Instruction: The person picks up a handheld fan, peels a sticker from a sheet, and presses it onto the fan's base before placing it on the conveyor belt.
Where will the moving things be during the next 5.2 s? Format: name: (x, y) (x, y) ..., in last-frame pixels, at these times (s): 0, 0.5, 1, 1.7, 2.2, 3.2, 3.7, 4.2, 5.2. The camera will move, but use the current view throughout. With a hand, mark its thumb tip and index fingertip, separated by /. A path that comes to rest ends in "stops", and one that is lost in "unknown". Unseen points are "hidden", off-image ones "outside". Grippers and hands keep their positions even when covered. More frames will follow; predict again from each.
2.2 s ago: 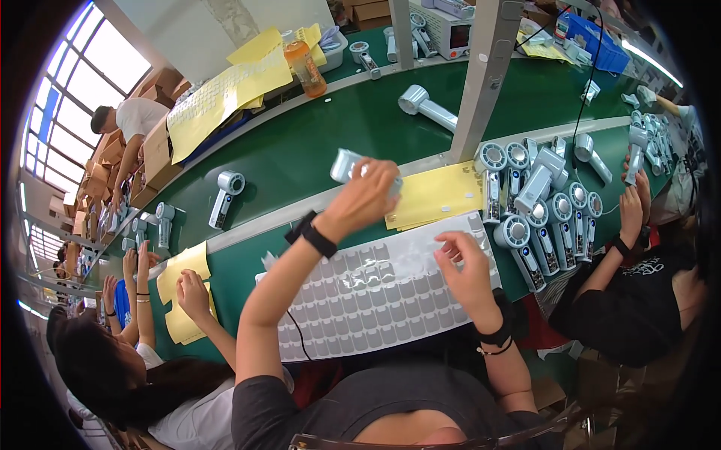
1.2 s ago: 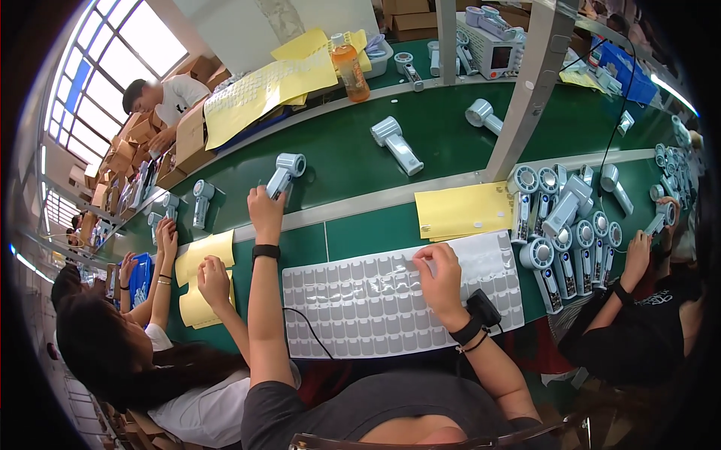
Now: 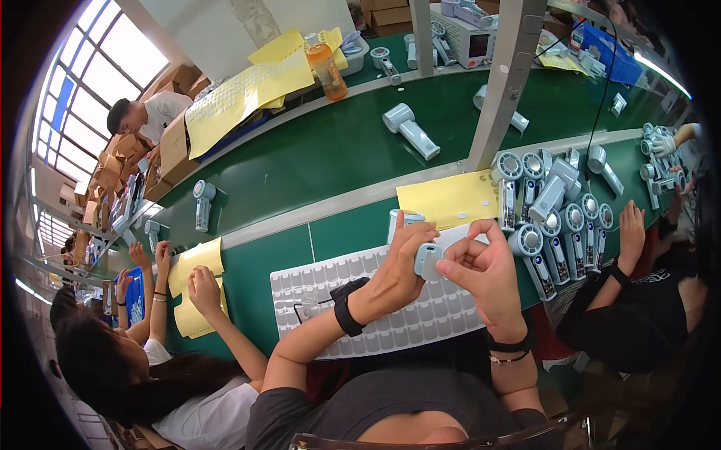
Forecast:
light blue handheld fan: (415, 242) (417, 247) (416, 244) (432, 236) (375, 155) (373, 134) stops
light blue handheld fan: (203, 205) (203, 205) (203, 205) (203, 205) (203, 205) (203, 205) (270, 166) (279, 164) (332, 205)
left hand: (424, 259)/(431, 233) (425, 276)/(438, 244) (428, 272)/(438, 247) (427, 271)/(447, 248) (373, 186)/(389, 172) (323, 177)/(338, 152) (273, 185)/(261, 171) (286, 184)/(266, 171) (341, 196)/(314, 183)
right hand: (441, 266)/(467, 234) (441, 273)/(472, 246) (439, 274)/(471, 250) (441, 251)/(441, 237) (481, 254)/(487, 241) (497, 236)/(495, 224) (497, 235)/(496, 220) (496, 233)/(496, 221) (485, 266)/(493, 259)

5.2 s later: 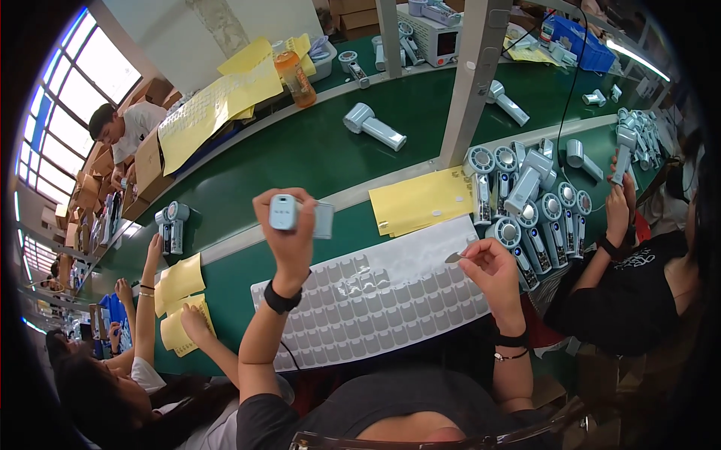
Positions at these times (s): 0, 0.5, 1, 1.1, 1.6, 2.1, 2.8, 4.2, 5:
light blue handheld fan: (297, 215) (410, 267) (408, 264) (408, 263) (409, 264) (407, 265) (409, 265) (390, 227) (359, 145)
small gray sticker: (453, 258) (427, 283) (425, 280) (425, 280) (427, 281) (427, 281) (426, 281) (398, 244) hidden
left hand: (313, 204)/(286, 192) (418, 292)/(429, 259) (419, 290)/(431, 258) (419, 290)/(431, 257) (421, 291)/(432, 259) (417, 290)/(431, 261) (419, 293)/(431, 260) (405, 257)/(407, 227) (348, 192)/(350, 161)
right hand: (463, 262)/(472, 255) (436, 286)/(452, 252) (434, 285)/(458, 253) (434, 284)/(458, 252) (434, 285)/(458, 253) (434, 286)/(458, 254) (433, 284)/(458, 257) (457, 251)/(459, 249) (478, 251)/(477, 233)

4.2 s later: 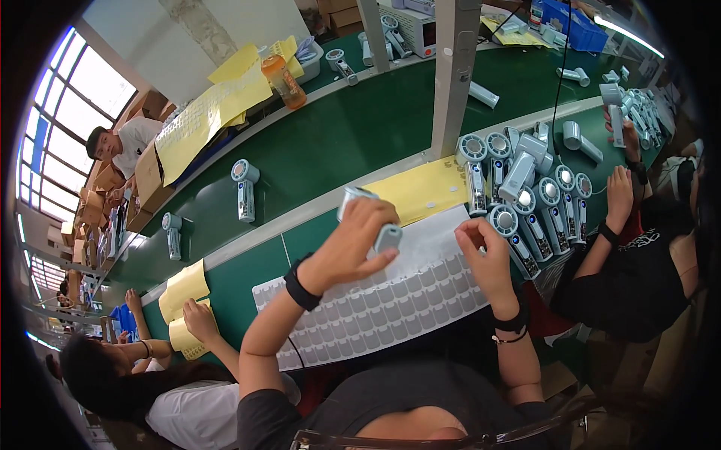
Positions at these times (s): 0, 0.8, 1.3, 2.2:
light blue handheld fan: (371, 222) (343, 142) stops
light blue handheld fan: (244, 189) (244, 189) (266, 171) (371, 262)
left hand: (397, 251)/(396, 220) (341, 190)/(340, 159) (283, 195)/(264, 178) (420, 276)/(409, 251)
right hand: (451, 241)/(453, 240) (475, 240)/(472, 223) (475, 237)/(473, 231) (421, 276)/(436, 241)

